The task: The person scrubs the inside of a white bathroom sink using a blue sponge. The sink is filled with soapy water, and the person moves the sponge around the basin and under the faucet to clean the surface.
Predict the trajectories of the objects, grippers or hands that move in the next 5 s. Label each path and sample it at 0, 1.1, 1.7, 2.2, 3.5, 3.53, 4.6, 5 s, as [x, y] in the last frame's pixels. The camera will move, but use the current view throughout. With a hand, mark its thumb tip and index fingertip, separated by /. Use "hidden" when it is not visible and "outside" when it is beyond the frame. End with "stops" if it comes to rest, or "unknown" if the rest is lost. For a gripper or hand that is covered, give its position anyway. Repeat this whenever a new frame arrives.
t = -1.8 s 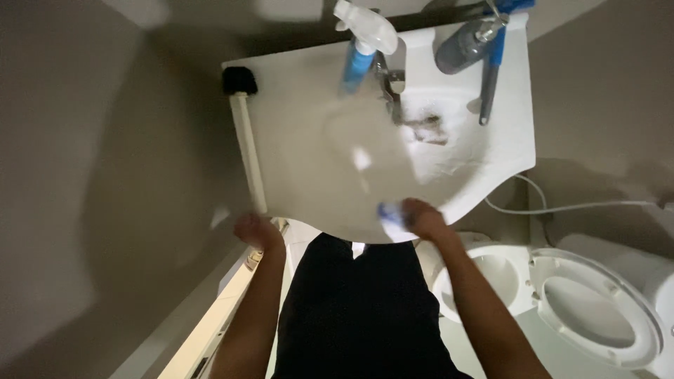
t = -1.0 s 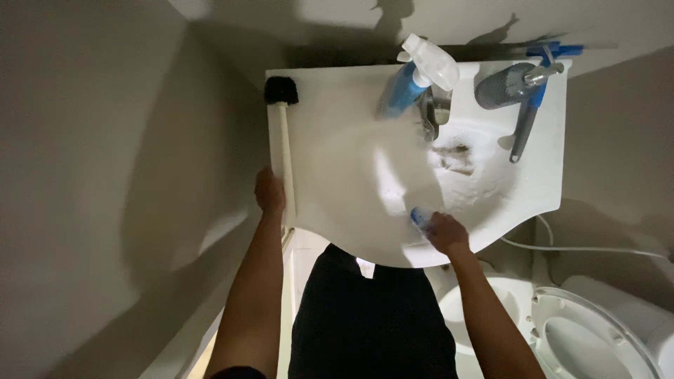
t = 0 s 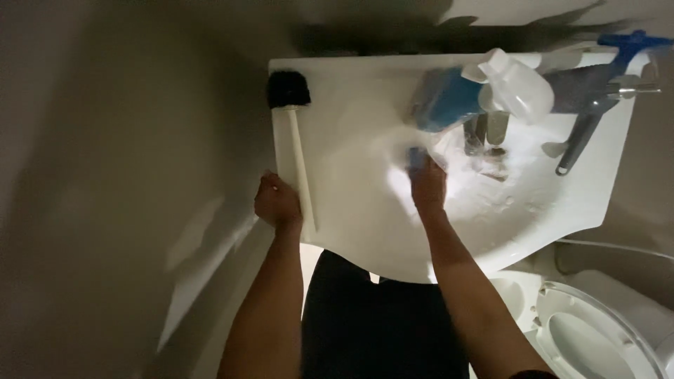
blue and white scrubbing sponge: [417, 160] hidden [401, 172] [361, 192] [422, 157] [422, 153] [349, 110] [373, 98]
right hand: [405, 173]/[417, 160] [433, 173]/[438, 166] [397, 188]/[404, 168] [365, 211]/[369, 186] [408, 163]/[421, 148] [409, 153]/[420, 145] [351, 134]/[353, 110] [360, 133]/[367, 118]

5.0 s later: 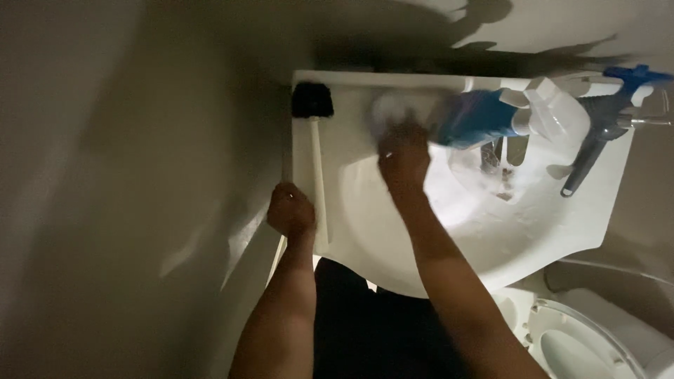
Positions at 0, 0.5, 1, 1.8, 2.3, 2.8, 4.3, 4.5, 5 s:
blue and white scrubbing sponge: [390, 114] [376, 189] [394, 181] [414, 227] [446, 196] [432, 254] [627, 164] [640, 115] [544, 247]
left hand: [285, 185]/[291, 197] [285, 183]/[293, 197] [283, 182]/[292, 198] [288, 180]/[296, 195] [284, 180]/[293, 193] [286, 181]/[293, 190] [353, 276]/[356, 266] [355, 267]/[345, 270] [377, 280]/[382, 275]
right hand: [376, 148]/[382, 133] [374, 202]/[391, 185] [389, 192]/[397, 179] [415, 249]/[415, 228] [437, 197]/[451, 189] [449, 262]/[445, 246] [618, 186]/[631, 172] [624, 145]/[643, 125] [563, 254]/[557, 241]

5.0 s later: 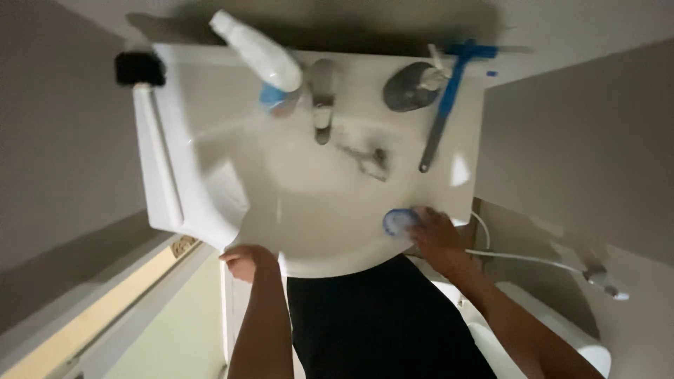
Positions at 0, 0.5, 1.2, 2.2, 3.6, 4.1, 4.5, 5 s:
blue and white scrubbing sponge: [401, 222] [320, 197] [299, 157] [312, 153] [245, 186] [315, 207] [296, 210] [319, 194]
left hand: [224, 252]/[242, 251] [217, 258]/[239, 249] [211, 260]/[237, 252] stops
right hand: [415, 228]/[414, 217] [331, 203]/[327, 196] [300, 172]/[301, 162] [310, 168]/[312, 142] [255, 199]/[244, 173] [325, 217]/[317, 202] [308, 220]/[295, 202] [332, 206]/[314, 191]

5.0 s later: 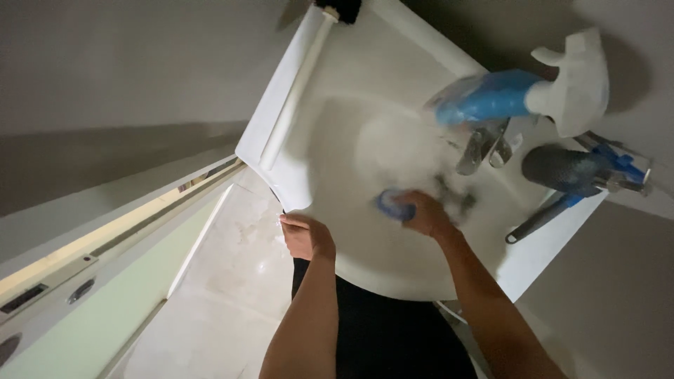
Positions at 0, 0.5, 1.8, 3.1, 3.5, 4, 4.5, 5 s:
blue and white scrubbing sponge: [395, 205] [399, 152] [351, 193] [388, 169] [397, 176] [359, 201] [375, 249] [452, 289]
left hand: [280, 217]/[300, 221] [280, 218]/[297, 220] [279, 218]/[299, 222] [280, 218]/[300, 220] [283, 215]/[301, 220] [283, 217]/[301, 219] [295, 223]/[305, 225] [290, 206]/[286, 215]
right hand: [402, 224]/[392, 200] [391, 168]/[400, 142] [358, 205]/[358, 184] [385, 176]/[393, 161] [417, 185]/[410, 164] [364, 214]/[363, 191] [375, 263]/[376, 238] [452, 309]/[453, 285]

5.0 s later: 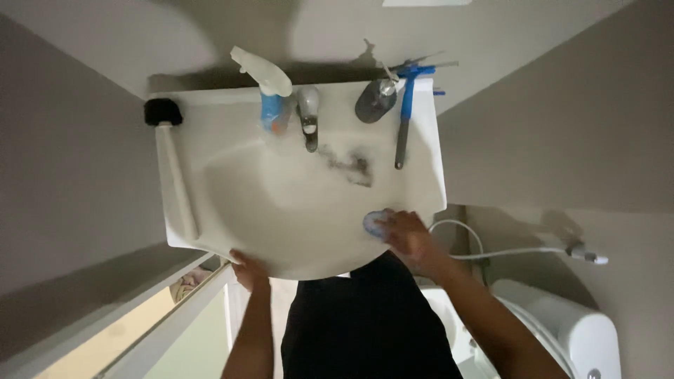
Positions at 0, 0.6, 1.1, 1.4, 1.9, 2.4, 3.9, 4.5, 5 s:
blue and white scrubbing sponge: [378, 223] [428, 155] [440, 136] [438, 161] [437, 116] [435, 118] [432, 108] [440, 133] [450, 135]
left hand: [231, 250]/[242, 261] [327, 259]/[321, 273] [351, 254]/[337, 268] [354, 255]/[340, 269] [392, 246]/[366, 258] [401, 250]/[372, 253] [432, 219]/[415, 220] [441, 210]/[413, 217] [437, 208]/[410, 216]
right hand: [389, 236]/[376, 220] [436, 169]/[423, 158] [444, 153]/[433, 142] [447, 172]/[434, 161] [443, 126]/[432, 113] [444, 130]/[431, 118] [444, 121]/[428, 115] [455, 134]/[440, 136] [462, 132]/[452, 139]

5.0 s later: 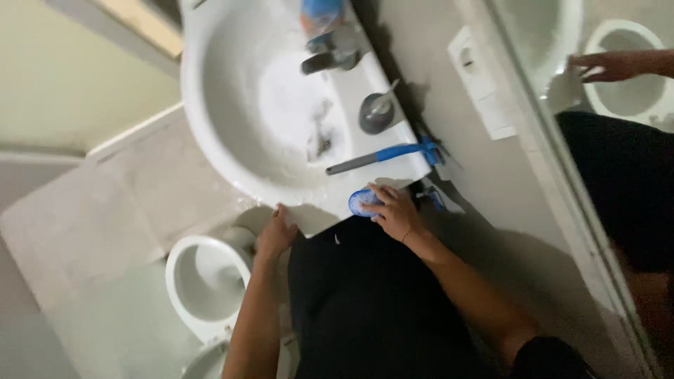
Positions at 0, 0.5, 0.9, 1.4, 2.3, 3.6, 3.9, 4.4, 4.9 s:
blue and white scrubbing sponge: [364, 203] [369, 194] [366, 197] [363, 198] [350, 206] [365, 176] [369, 181] [377, 176] [368, 182]
right hand: [373, 215]/[359, 206] [374, 206]/[363, 191] [372, 209]/[361, 195] [368, 207]/[357, 193] [355, 218]/[346, 200] [368, 197]/[359, 181] [374, 201]/[364, 186] [389, 191]/[381, 183] [379, 194]/[372, 188]

